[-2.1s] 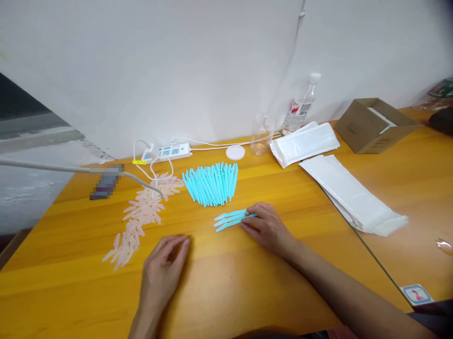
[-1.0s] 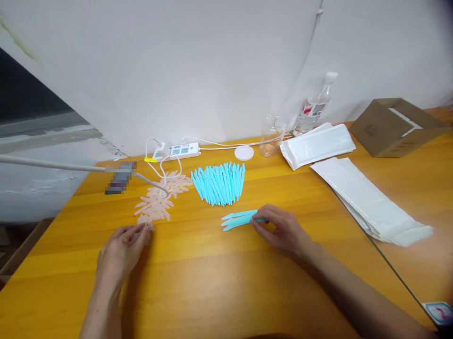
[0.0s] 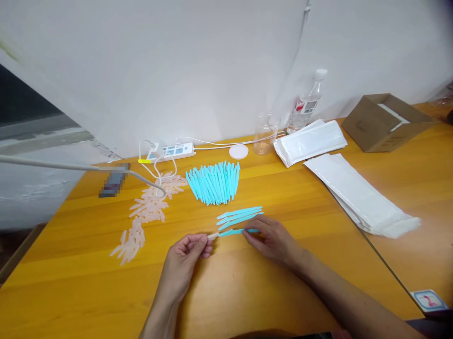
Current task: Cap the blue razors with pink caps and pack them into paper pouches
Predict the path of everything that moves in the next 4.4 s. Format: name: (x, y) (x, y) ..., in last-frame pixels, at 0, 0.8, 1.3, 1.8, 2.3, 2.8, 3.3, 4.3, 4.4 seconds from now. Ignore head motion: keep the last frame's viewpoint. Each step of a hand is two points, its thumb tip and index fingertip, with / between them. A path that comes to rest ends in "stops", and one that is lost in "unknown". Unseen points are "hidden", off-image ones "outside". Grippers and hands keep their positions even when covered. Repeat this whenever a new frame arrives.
blue razor: hidden hidden hidden (236, 177) (241, 173) (248, 193) (241, 223) (240, 233) (241, 232)
pink razor cap: (213, 236) (215, 239) (223, 232) stops
pink razor cap: hidden hidden hidden hidden (129, 253) (184, 231) (212, 224) (229, 241) (229, 241)
left hand: (207, 239)/(208, 239) (211, 241)/(212, 243) (218, 238)/(220, 233) (137, 254)/(133, 256) (130, 258)/(127, 261) (186, 238)/(185, 234) (208, 226)/(204, 226) (224, 245)/(224, 239) (224, 245)/(225, 239)
right hand: (247, 233)/(245, 234) (246, 235)/(245, 237) (247, 229)/(243, 228) (242, 182)/(246, 182) (242, 179)/(245, 182) (256, 198)/(256, 202) (250, 223)/(250, 232) (251, 236)/(247, 234) (252, 234)/(251, 238)

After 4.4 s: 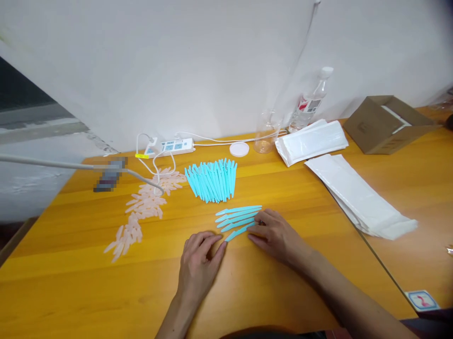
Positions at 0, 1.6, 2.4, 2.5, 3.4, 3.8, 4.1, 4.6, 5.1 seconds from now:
blue razor: hidden (245, 208) (240, 220) (241, 222) (243, 236) (244, 238) (246, 238) (242, 233) (242, 233)
blue razor: hidden hidden hidden hidden hidden hidden (233, 182) (247, 197) (248, 207)
pink razor cap: hidden (132, 232) (207, 225) (210, 226) (224, 239) stops
left hand: (223, 243)/(223, 237) (143, 232)/(138, 225) (203, 227)/(200, 227) (205, 228)/(203, 228) (222, 245)/(224, 241) (187, 241)/(185, 239) (227, 247)/(228, 240) (179, 240)/(178, 240) (145, 235)/(143, 233)
right hand: (251, 233)/(249, 236) (262, 209)/(263, 218) (255, 219)/(257, 228) (254, 221)/(257, 230) (250, 220)/(252, 222) (223, 187)/(226, 190) (231, 184)/(232, 187) (255, 205)/(256, 203) (260, 213)/(258, 214)

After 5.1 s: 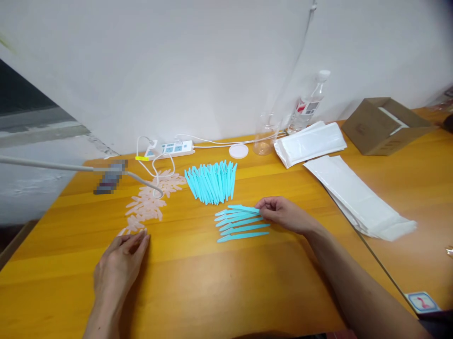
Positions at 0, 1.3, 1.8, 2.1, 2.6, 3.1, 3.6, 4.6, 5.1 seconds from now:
blue razor: (248, 209) (243, 229) (241, 241) stops
blue razor: hidden hidden hidden hidden (235, 176) (236, 174) (249, 179) (235, 232) (240, 252)
pink razor cap: (142, 232) (223, 233) (226, 245) (223, 246) stops
pink razor cap: hidden hidden hidden hidden hidden (126, 246) (148, 244) (219, 234) (226, 256)
left hand: (145, 238)/(143, 236) (219, 237)/(219, 237) (220, 252)/(223, 248) (222, 252)/(222, 244) (129, 242)/(122, 247) (128, 248)/(126, 249) (148, 245)/(149, 239) (214, 237)/(212, 237) (214, 258)/(213, 260)
right hand: (259, 215)/(257, 216) (252, 231)/(252, 235) (254, 241)/(253, 245) (255, 242)/(251, 246) (235, 178)/(239, 179) (239, 179)/(242, 184) (248, 178)/(251, 177) (240, 237)/(236, 236) (250, 250)/(248, 250)

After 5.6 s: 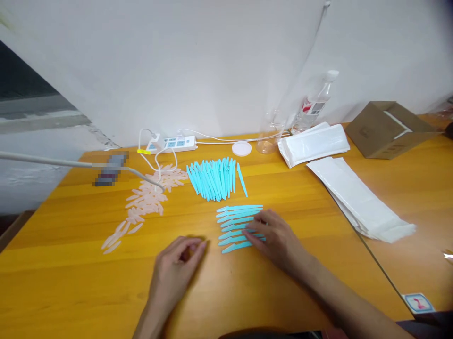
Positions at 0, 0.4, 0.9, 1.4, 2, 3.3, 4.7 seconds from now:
blue razor: (242, 180) (249, 173) (245, 196) (244, 210) (246, 235) (246, 250) (249, 249)
pink razor cap: hidden hidden (115, 241) (192, 226) (224, 240) (231, 253) (227, 255)
left hand: (200, 245)/(198, 245) (120, 243)/(114, 246) (118, 251)/(116, 247) (183, 228)/(181, 225) (221, 243)/(221, 243) (227, 257)/(233, 248) (220, 238)/(228, 229)
right hand: (246, 226)/(246, 227) (252, 177)/(253, 179) (254, 196)/(255, 203) (253, 214)/(258, 222) (254, 239)/(253, 241) (256, 250)/(251, 246) (260, 217)/(254, 212)

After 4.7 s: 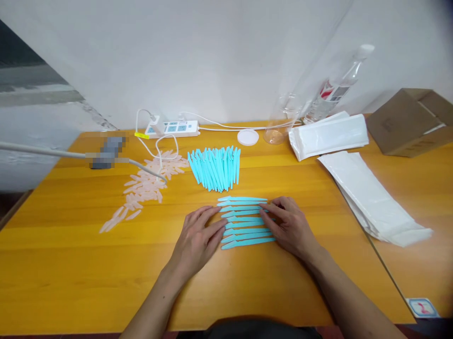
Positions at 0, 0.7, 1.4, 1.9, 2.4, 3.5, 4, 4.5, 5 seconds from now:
white paper pouch: (372, 197) (372, 197) (372, 197) (372, 197) hidden (346, 175) (277, 191) (289, 183) (294, 173)
left hand: (221, 230)/(229, 222) (218, 225)/(225, 217) (198, 215)/(201, 210) (188, 212)/(191, 212) (184, 209)/(188, 208) (314, 257)/(294, 206) (272, 181)/(274, 174) (275, 187)/(262, 141) (256, 180)/(257, 180)
right hand: (264, 212)/(258, 206) (262, 213)/(257, 208) (312, 187)/(324, 179) unknown

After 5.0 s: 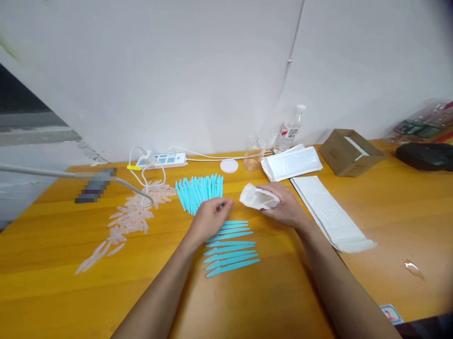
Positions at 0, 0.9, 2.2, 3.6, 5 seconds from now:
blue razor: (233, 222) (208, 204) (247, 205) hidden hidden
blue razor: (232, 226) (232, 226) (207, 220) (245, 211) hidden
blue razor: (231, 231) (231, 231) (231, 231) (204, 212) hidden
blue razor: (231, 235) (231, 235) (231, 235) (231, 235) (238, 215)
white paper pouch: (265, 197) (270, 208) (274, 207) (273, 210) (271, 212)
left hand: (234, 204)/(237, 204) (202, 205)/(191, 193) (209, 220)/(203, 206) (203, 212)/(188, 196) (234, 220)/(232, 216)
right hand: (261, 205)/(254, 189) (252, 217)/(245, 203) (255, 216)/(248, 201) (252, 220)/(248, 206) (250, 224)/(242, 196)

